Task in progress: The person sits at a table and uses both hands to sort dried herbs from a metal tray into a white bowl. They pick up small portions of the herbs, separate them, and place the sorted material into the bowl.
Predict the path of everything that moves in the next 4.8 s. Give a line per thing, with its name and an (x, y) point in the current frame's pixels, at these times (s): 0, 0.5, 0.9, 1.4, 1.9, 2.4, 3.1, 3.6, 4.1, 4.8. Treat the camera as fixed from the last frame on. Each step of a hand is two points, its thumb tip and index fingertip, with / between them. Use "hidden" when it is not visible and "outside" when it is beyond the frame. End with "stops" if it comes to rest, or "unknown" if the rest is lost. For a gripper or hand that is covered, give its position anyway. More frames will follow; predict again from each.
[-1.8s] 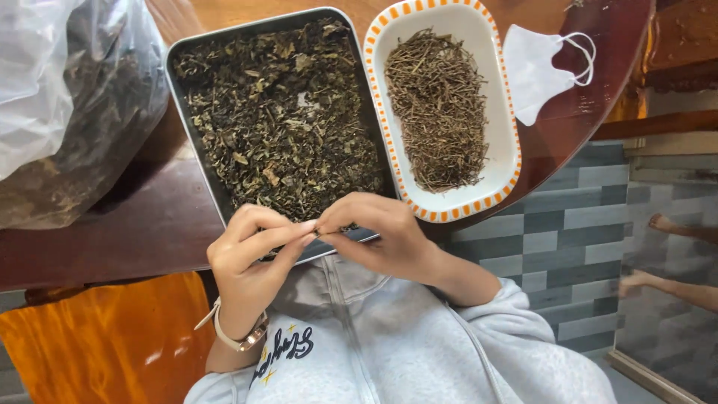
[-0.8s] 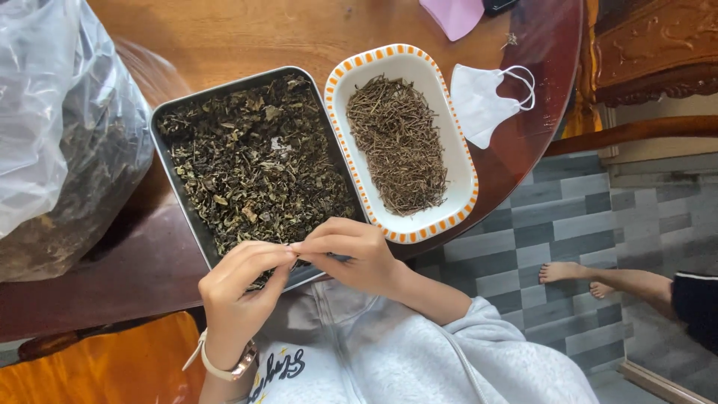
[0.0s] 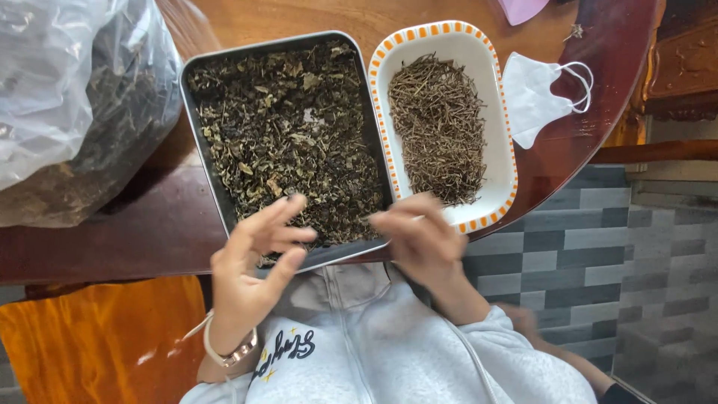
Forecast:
left hand: (303, 253)/(285, 205) (301, 182)/(299, 158) (360, 107)/(360, 57) (355, 119)/(344, 84) (342, 147)/(343, 127) (332, 223)/(333, 205) (304, 140)/(309, 138) (271, 157)/(296, 150) (290, 151)/(297, 130) (304, 210)/(311, 196)
right hand: (388, 218)/(375, 220) (468, 172)/(467, 163) (472, 179)/(467, 171) (452, 181)/(450, 171) (435, 207)/(431, 196) (404, 218)/(401, 212) (366, 232)/(364, 229) (353, 201)/(347, 197) (327, 198)/(324, 187) (340, 209)/(338, 197)

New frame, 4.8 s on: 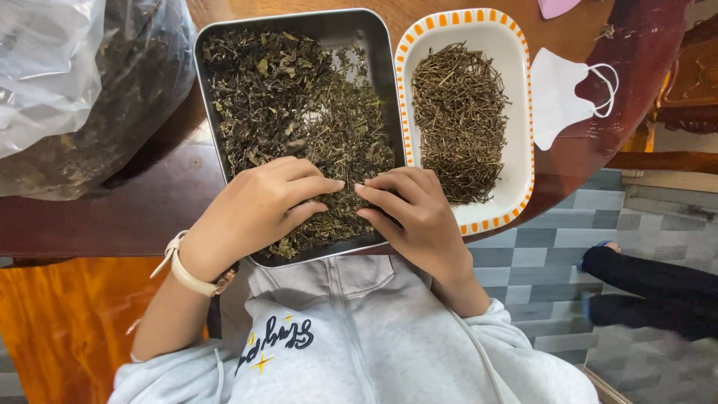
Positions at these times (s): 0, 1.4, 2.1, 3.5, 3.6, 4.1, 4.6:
left hand: (322, 207)/(330, 193) (322, 195)/(318, 198) (332, 210)/(323, 213) (326, 208)/(329, 203) (323, 205)/(328, 200) (316, 190)/(317, 186) (318, 194)/(320, 188)
right hand: (360, 208)/(358, 196) (369, 195)/(360, 198) (347, 216)/(339, 214) (456, 161)/(455, 162) (461, 157)/(476, 139) (333, 191)/(326, 181) (369, 189)/(363, 187)

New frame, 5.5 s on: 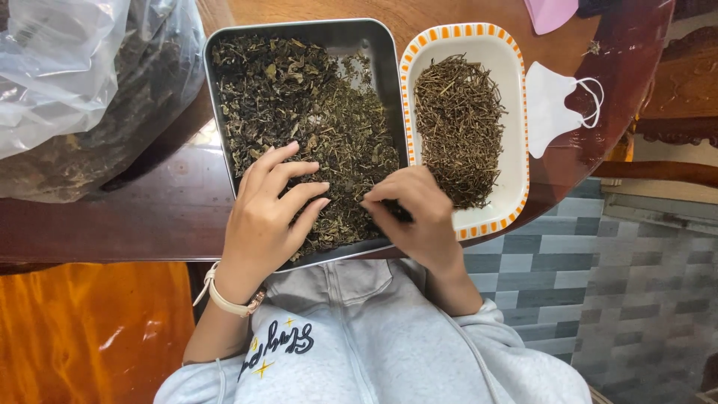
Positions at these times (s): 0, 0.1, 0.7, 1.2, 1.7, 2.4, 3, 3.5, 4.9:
dried herb sprig: hidden hidden hidden hidden hidden hidden hidden (347, 216) (403, 231)
left hand: (326, 196)/(325, 188) (325, 196)/(325, 188) (327, 196)/(325, 187) (328, 196)/(326, 190) (330, 199)/(329, 197) (330, 185)/(324, 188) (303, 198)/(297, 201) (334, 216)/(329, 220) (353, 240)/(348, 236)
right hand: (365, 197)/(367, 198) (349, 201)/(348, 197) (351, 188)/(352, 191) (339, 190)/(346, 205) (410, 192)/(402, 191) (412, 195)/(410, 193) (344, 210)/(343, 219) (352, 217)/(351, 220) (402, 234)/(398, 232)

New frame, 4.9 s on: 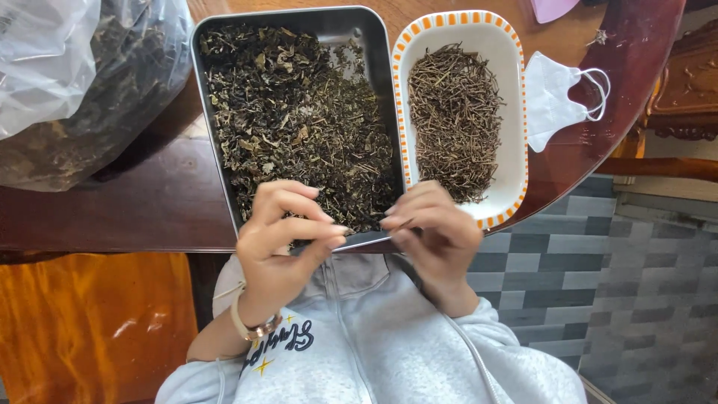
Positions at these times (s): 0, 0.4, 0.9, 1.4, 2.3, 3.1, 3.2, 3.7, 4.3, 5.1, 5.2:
dried herb sprig: (395, 226) (372, 233) hidden hidden hidden hidden hidden hidden hidden hidden hidden
left hand: (343, 234)/(338, 230) (347, 241)/(341, 237) (284, 208)/(271, 189) (288, 201)/(280, 180) (280, 173)/(280, 177) (318, 204)/(316, 203) (318, 206)/(316, 207) (317, 204)/(313, 209) (296, 198)/(293, 202) (245, 194)/(243, 201) (243, 195)/(242, 201)
right hand: (392, 229)/(389, 226) (368, 239)/(367, 232) (428, 192)/(421, 196) (464, 163)/(477, 144) (339, 169)/(339, 168) (330, 208)/(331, 205) (330, 209)/(330, 207) (324, 208)/(330, 208) (338, 196)/(335, 190) (339, 193)/(330, 194) (344, 192)/(332, 190)

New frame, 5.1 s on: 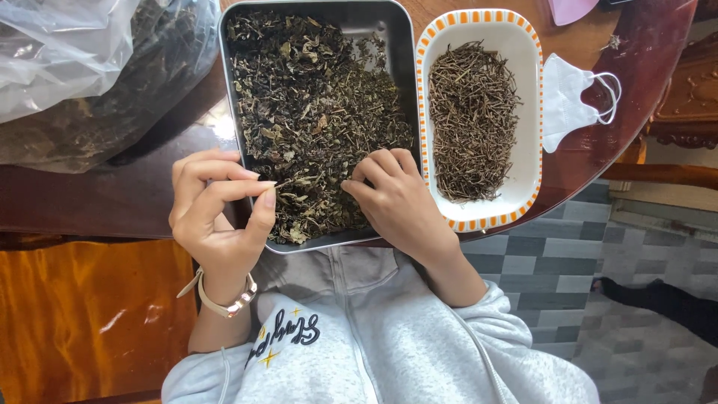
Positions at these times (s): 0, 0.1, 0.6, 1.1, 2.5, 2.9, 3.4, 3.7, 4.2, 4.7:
thin dried herb stem: (277, 184) (277, 184) (281, 183) (286, 183) (348, 208) (339, 210) (341, 207) (351, 213) (365, 232) (485, 153)
left hand: (267, 183)/(265, 189) (266, 183)/(264, 189) (271, 182)/(268, 188) (277, 181)/(272, 188) (345, 205)/(341, 208) (334, 203)/(328, 208) (337, 205)/(331, 210) (350, 207)/(343, 212) (362, 238)/(358, 227) (299, 210)/(297, 211)
right hand: (355, 186)/(345, 187) (359, 185)/(348, 183) (327, 181)/(328, 186) (349, 186)/(354, 189) (347, 213)/(352, 211) (347, 208)/(347, 212) (360, 210)/(363, 209) (349, 215)/(353, 212) (362, 237)/(370, 229) (491, 152)/(494, 154)

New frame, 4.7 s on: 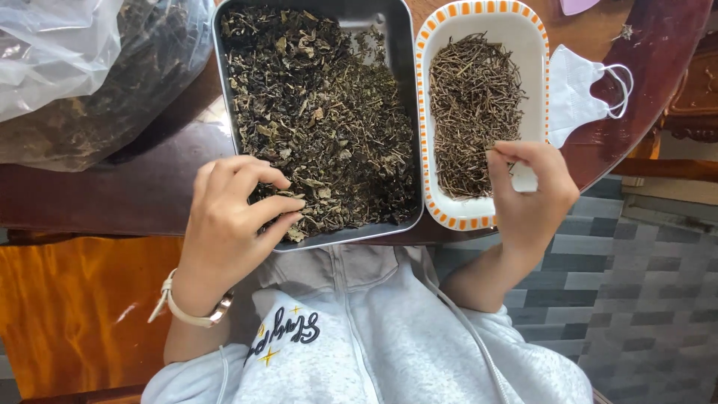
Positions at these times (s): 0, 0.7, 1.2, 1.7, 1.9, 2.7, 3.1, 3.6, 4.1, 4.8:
dried herb sprig: hidden hidden hidden hidden hidden (335, 199) (339, 210) (343, 216) (338, 214) hidden
left hand: (299, 206)/(296, 206) (273, 175)/(269, 181) (286, 171)/(288, 173) (277, 169)/(271, 183) (278, 171)/(269, 178) (328, 198)/(318, 195) (334, 202)/(329, 212) (338, 207)/(331, 217) (340, 215)/(327, 222) (309, 195)/(306, 187)
right hand: (496, 146)/(499, 148) (325, 175)/(331, 177) (370, 158)/(373, 160) (329, 173)/(331, 183) (326, 173)/(332, 182) (345, 195)/(349, 196) (346, 203)/(345, 210) (358, 203)/(354, 204) (354, 210)/(346, 212) (469, 169)/(462, 172)

